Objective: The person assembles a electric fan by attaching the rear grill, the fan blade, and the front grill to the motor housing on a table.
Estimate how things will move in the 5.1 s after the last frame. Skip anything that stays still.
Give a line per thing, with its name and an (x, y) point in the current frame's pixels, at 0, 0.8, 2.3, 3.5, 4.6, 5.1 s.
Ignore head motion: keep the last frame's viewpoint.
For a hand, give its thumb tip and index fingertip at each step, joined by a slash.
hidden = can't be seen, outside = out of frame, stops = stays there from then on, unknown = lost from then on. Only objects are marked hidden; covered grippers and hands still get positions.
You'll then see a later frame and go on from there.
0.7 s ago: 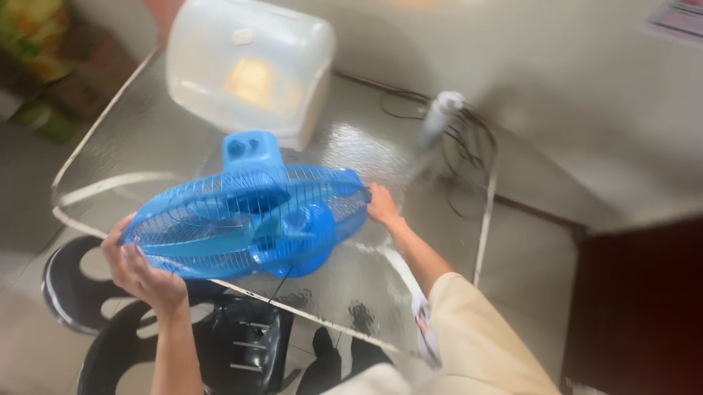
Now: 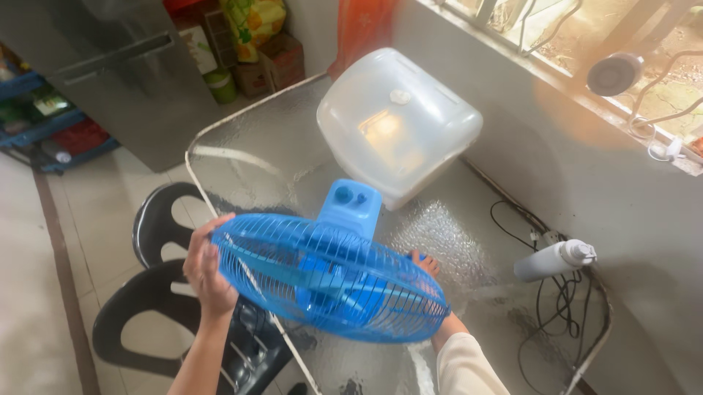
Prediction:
blue electric desk fan: (333, 274) (336, 255) (336, 255) (336, 255) (326, 272) (317, 276)
round blue grill cap: (420, 259) outside (294, 394) (308, 318) (327, 316) (326, 315)
left hand: (210, 244)/(227, 221) (262, 390)/(273, 358) (283, 366)/(294, 344) (302, 301)/(305, 301) (346, 246)/(352, 202) (341, 242)/(346, 207)
right hand: (395, 273)/(412, 255) outside/(326, 386) (338, 379)/(345, 360) (345, 317)/(355, 310) (327, 303)/(332, 306) (325, 307)/(331, 306)

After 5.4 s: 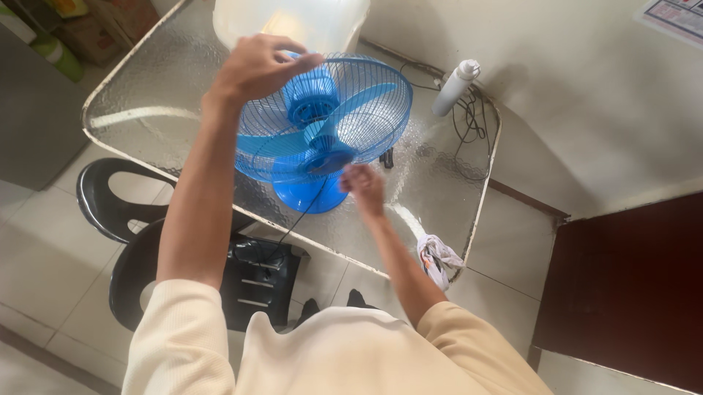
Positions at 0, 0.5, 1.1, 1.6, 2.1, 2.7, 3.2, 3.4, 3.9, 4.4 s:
black fan power cord: (297, 223) (297, 223) (297, 223) (317, 233) (328, 239) (358, 256) (360, 265) (359, 240) (363, 220) (392, 196)
left hand: (316, 65)/(300, 57) (215, 126)/(232, 128) (201, 136)/(220, 126) (282, 231)/(279, 225) (327, 234)/(326, 234) (329, 278)/(331, 302) (351, 242)/(353, 244) (335, 219)/(334, 219) (311, 217)/(312, 221) (270, 196)/(279, 192)
right hand: (351, 167)/(349, 170) (412, 99)/(413, 85) (408, 100)/(398, 87) (367, 238)/(367, 243) (322, 258)/(326, 247) (354, 223)/(349, 234) (364, 261)/(354, 262) (382, 246)/(371, 250) (392, 212)/(397, 213) (398, 155)/(396, 160)

